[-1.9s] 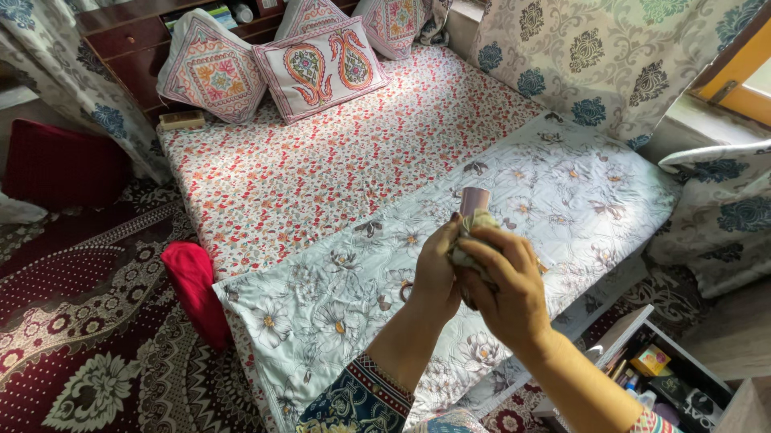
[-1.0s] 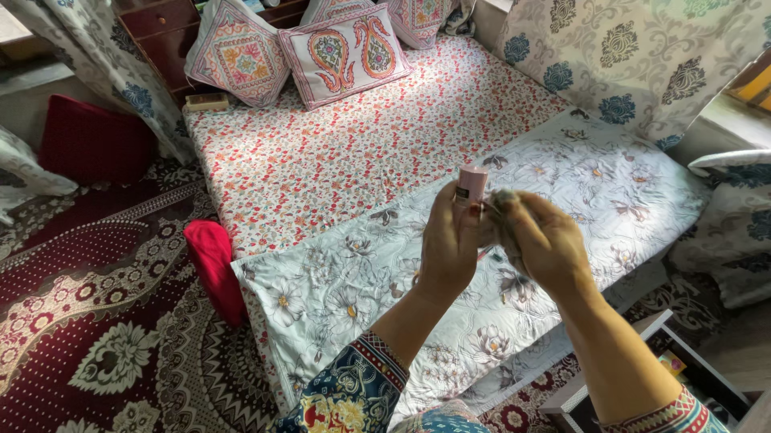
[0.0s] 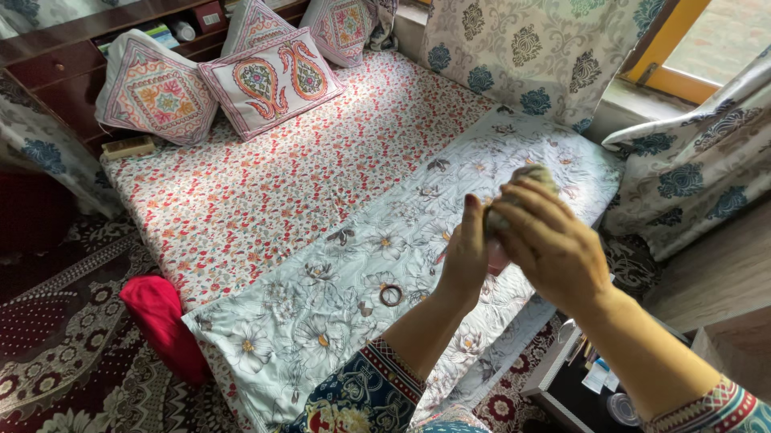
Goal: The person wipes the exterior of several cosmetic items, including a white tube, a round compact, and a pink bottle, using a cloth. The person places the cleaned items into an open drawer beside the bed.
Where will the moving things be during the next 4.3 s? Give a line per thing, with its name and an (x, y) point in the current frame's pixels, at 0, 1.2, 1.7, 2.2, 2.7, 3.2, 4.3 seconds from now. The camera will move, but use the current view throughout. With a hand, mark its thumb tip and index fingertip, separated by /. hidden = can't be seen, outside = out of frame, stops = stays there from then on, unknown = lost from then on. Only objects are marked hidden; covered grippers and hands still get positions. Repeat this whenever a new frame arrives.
pink bottle: (495, 247) (541, 205) (571, 189) (582, 192) (581, 188) (576, 187) (584, 194)
olive green cloth: (520, 195) (573, 183) (581, 204) (596, 207) (600, 214) (590, 215) (598, 220)
left hand: (464, 199)/(509, 204) (506, 177)/(555, 186) (517, 181)/(574, 186) (528, 187)/(579, 190) (562, 197)/(576, 183) (558, 191)/(576, 172) (568, 197)/(573, 181)
right hand: (495, 229)/(493, 202) (545, 227)/(543, 199) (556, 252)/(558, 222) (565, 254)/(568, 224) (591, 248)/(599, 208) (597, 243)/(601, 202) (602, 246)/(602, 213)

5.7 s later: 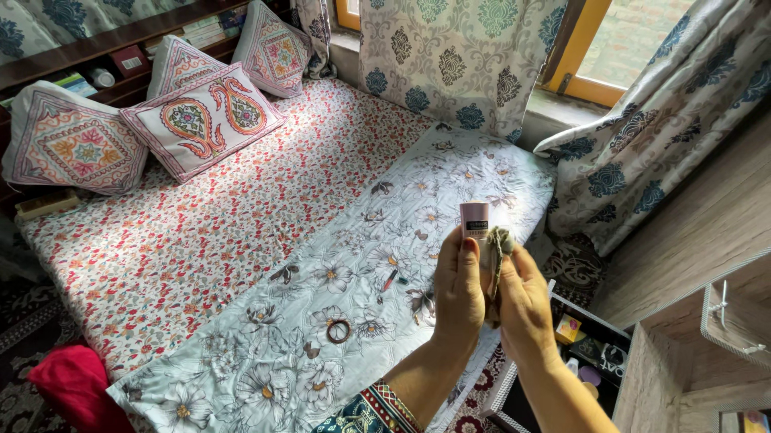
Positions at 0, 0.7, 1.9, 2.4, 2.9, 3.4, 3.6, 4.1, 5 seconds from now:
pink bottle: (479, 244) (475, 272) (473, 284) (496, 271) (489, 268) (495, 262) (495, 236) (489, 243) (489, 254)
olive green cloth: (498, 255) (492, 244) (476, 226) (507, 230) (509, 233) (515, 242) (489, 255) (492, 261) (492, 282)
left hand: (468, 245)/(479, 231) (475, 286)/(472, 249) (461, 250)/(483, 263) (492, 251)/(505, 233) (468, 256)/(485, 239) (475, 252)/(490, 232) (474, 246)/(497, 237) (472, 255)/(494, 243) (468, 253)/(487, 238)
right hand: (505, 254)/(489, 237) (496, 234)/(486, 221) (473, 246)/(477, 216) (508, 242)/(511, 218) (510, 249)/(510, 224) (514, 258)/(517, 230) (488, 285)/(490, 257) (487, 287)/(496, 256) (492, 309)/(494, 283)

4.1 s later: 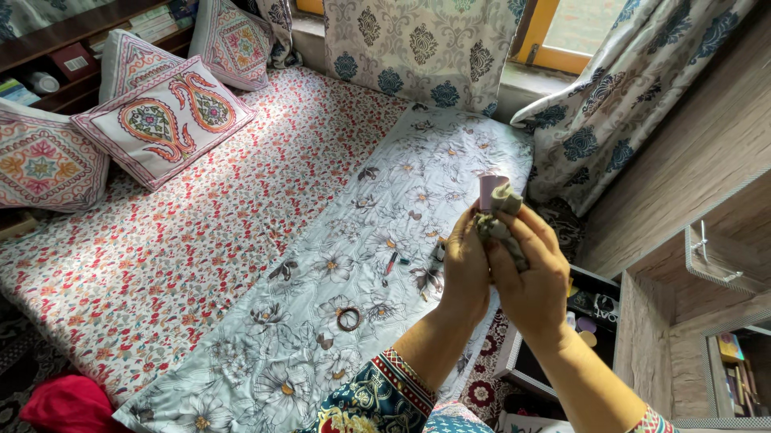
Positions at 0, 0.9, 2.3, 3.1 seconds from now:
pink bottle: (489, 204) (488, 216) (535, 217) (562, 242)
olive green cloth: (500, 216) (499, 239) (557, 239) (585, 209)
left hand: (475, 217)/(493, 204) (469, 217)/(485, 201) (524, 223)/(535, 217) (555, 222)/(569, 221)
right hand: (497, 242)/(504, 212) (501, 264)/(501, 240) (553, 263)/(554, 240) (586, 217)/(584, 198)

